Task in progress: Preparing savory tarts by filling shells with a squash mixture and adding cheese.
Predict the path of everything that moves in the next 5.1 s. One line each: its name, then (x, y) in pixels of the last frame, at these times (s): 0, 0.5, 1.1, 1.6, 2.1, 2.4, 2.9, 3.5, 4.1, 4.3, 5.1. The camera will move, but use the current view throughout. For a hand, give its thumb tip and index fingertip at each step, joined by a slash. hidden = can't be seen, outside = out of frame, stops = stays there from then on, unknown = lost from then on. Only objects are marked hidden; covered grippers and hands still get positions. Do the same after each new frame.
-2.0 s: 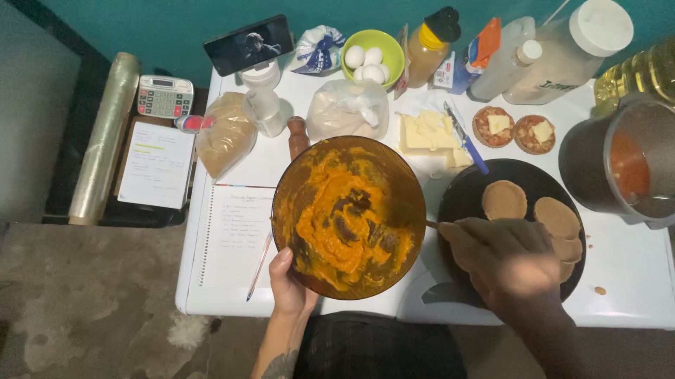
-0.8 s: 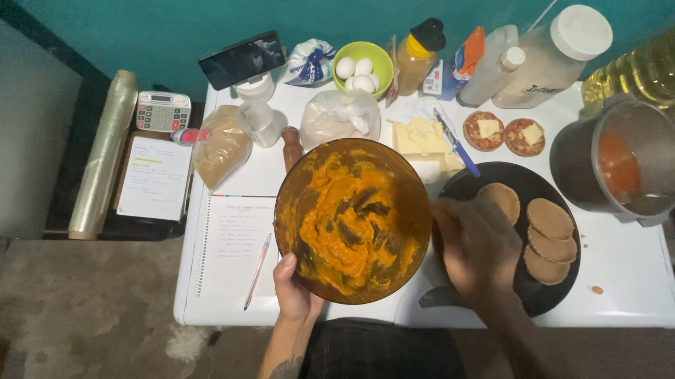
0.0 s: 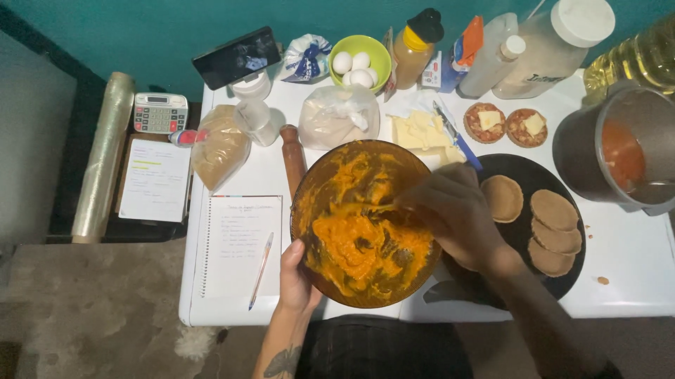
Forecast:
amber glass bowl of squash puree: (366, 223) (365, 223) (361, 219) (355, 215) (344, 204) (346, 200) (314, 208) (227, 235) (282, 225) (303, 224) (338, 221)
metal spoon: (382, 208) (387, 211) (400, 198) (389, 223) (383, 252) (373, 252) (400, 219) (391, 216) (371, 213) (355, 195) (346, 222)
left hand: (299, 240)/(329, 222) (297, 237)/(328, 217) (286, 239)/(316, 216) (286, 237)/(313, 212) (313, 240)/(314, 213) (326, 241)/(315, 209) (275, 248)/(286, 225) (192, 282)/(202, 256) (239, 271)/(253, 241) (256, 269)/(272, 239) (282, 257)/(307, 232)
right hand: (410, 210)/(403, 204) (420, 213)/(410, 204) (436, 201)/(433, 196) (428, 234)/(419, 225) (419, 263)/(411, 257) (393, 263)/(385, 255) (424, 241)/(414, 232) (403, 238)/(404, 238) (389, 230)/(388, 225) (371, 208)/(365, 198) (386, 232)/(369, 222)

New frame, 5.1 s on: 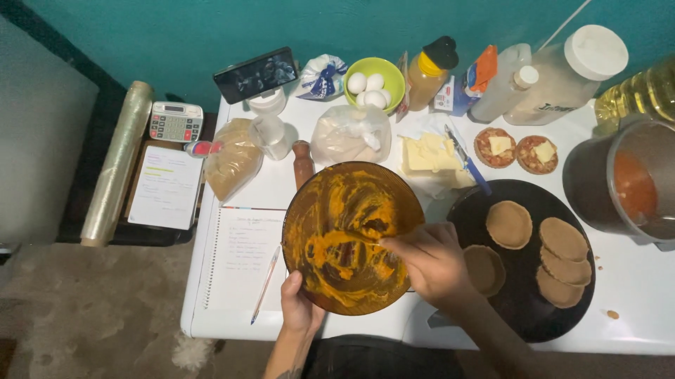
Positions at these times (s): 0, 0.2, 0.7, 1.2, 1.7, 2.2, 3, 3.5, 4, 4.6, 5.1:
amber glass bowl of squash puree: (353, 238) (355, 236) (354, 230) (346, 218) (339, 216) (343, 216) (278, 235) (238, 257) (267, 254) (298, 241) (309, 237)
metal spoon: (365, 240) (382, 207) (417, 216) (362, 252) (399, 249) (344, 269) (439, 223) (394, 238) (400, 242) (371, 260) (385, 261)
left hand: (298, 270)/(322, 247) (301, 270)/(324, 250) (299, 268)/(324, 248) (297, 267)/(319, 242) (307, 272)/(308, 232) (328, 274)/(323, 240) (243, 286)/(254, 253) (203, 303)/(209, 271) (229, 297)/(240, 268) (253, 287)/(267, 255) (262, 275)/(280, 251)
right hand: (404, 252)/(387, 241) (398, 225)/(399, 226) (439, 234)/(428, 221) (395, 269)/(388, 257) (424, 277)/(418, 261) (362, 299)/(357, 276) (449, 254)/(447, 259) (397, 263)/(398, 264) (408, 255)/(408, 258) (395, 282)/(396, 282) (414, 280)/(412, 277)

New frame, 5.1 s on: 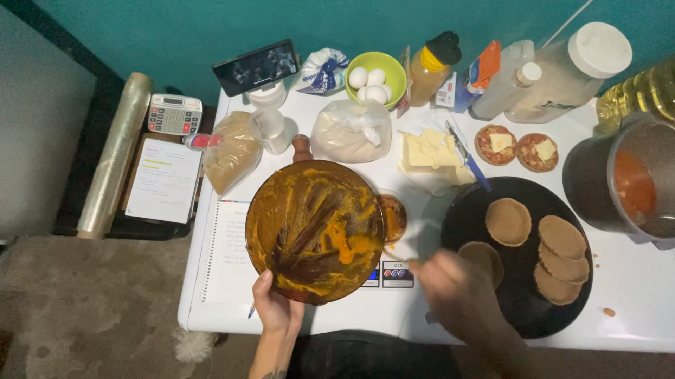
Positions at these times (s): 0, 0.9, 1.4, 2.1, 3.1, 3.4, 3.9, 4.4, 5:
amber glass bowl of squash puree: (315, 232) (344, 226) (343, 242) (261, 235) (253, 256) (313, 249) (633, 326) (660, 307) (665, 300)
metal spoon: (392, 255) (350, 282) (406, 252) (443, 193) (394, 238) (423, 239) (672, 359) outside (652, 318)
left hand: (269, 270)/(286, 246) (311, 269)/(313, 242) (299, 280)/(309, 253) (209, 274)/(222, 251) (192, 288)/(206, 259) (247, 270)/(255, 247) (527, 295)/(533, 291) (578, 289)/(579, 283) (559, 315)/(547, 293)
right hand: (422, 273)/(419, 270) (370, 302)/(372, 293) (441, 242)/(444, 253) (466, 223)/(466, 221) (406, 255)/(404, 259) (438, 261)/(427, 278) outside outside outside/(658, 352)

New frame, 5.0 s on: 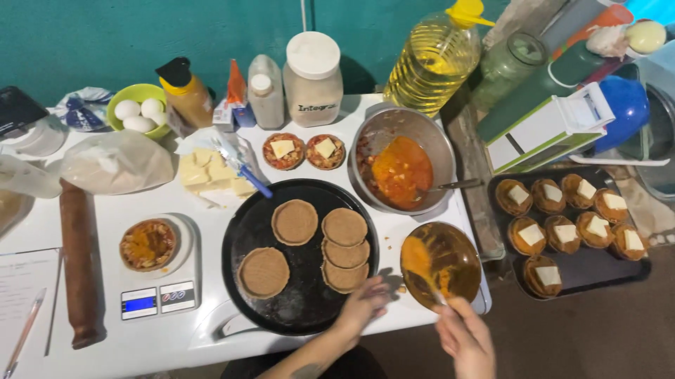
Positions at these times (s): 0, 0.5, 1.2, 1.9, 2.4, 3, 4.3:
metal spoon: (430, 282) (232, 272) (199, 261) (209, 263) (218, 263) (200, 249) (218, 273)
left hand: (383, 298)/(381, 279) (200, 324)/(190, 277) (176, 289)/(174, 244) (154, 305)/(172, 257) (185, 285)/(146, 243) (195, 283)/(150, 241) (194, 281)/(149, 240)
right hand: (450, 309)/(437, 313) (247, 277)/(252, 279) (212, 267)/(216, 274) (223, 273)/(227, 276) (232, 278)/(229, 285) (212, 262)/(213, 260) (239, 283)/(234, 285)

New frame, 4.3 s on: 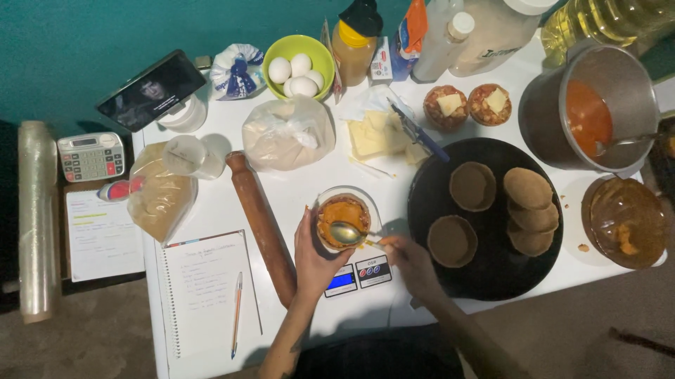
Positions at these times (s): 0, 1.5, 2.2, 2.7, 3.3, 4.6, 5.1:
metal spoon: (364, 239) (366, 227) (377, 221) (372, 235) (378, 216) (370, 242) (369, 235)
right hand: (390, 249)/(382, 250) (384, 237)/(384, 239) (400, 225)/(398, 224) (400, 238)/(397, 240) (403, 220)/(399, 220) (402, 242)/(396, 246) (394, 236)/(391, 237)

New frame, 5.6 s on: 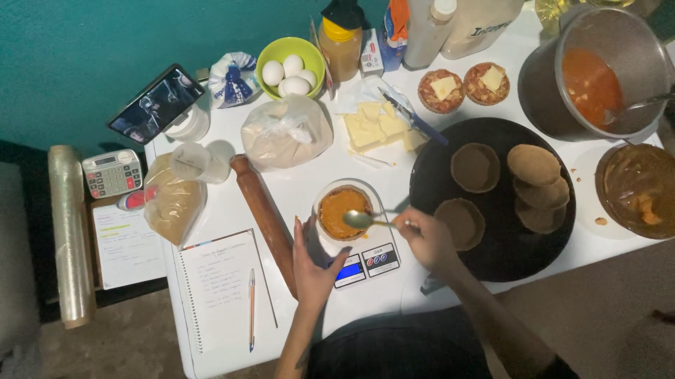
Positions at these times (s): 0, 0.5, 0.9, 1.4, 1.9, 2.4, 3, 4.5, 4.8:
metal spoon: (376, 222) (482, 212) (610, 243) (620, 232) (640, 235) stops
blue-handled knife: (416, 119) (416, 119) (416, 119) (416, 119) (416, 119) (408, 121) (410, 114) (410, 114) (423, 138)
left hand: (349, 253)/(295, 221) (286, 285)/(290, 262) (288, 306)/(294, 280) (347, 313)/(340, 288) (324, 350)/(294, 327) (268, 290)/(258, 267) (309, 226)/(284, 208) (383, 194)/(348, 177) (387, 191)/(354, 175)
right hand: (401, 221)/(399, 225) (506, 235)/(496, 235) (636, 272)/(627, 263) (645, 250)/(670, 241) (521, 212)/(530, 183) (432, 146)/(434, 123) (431, 144)/(437, 151) (421, 137)/(426, 132) (435, 169)/(434, 154)

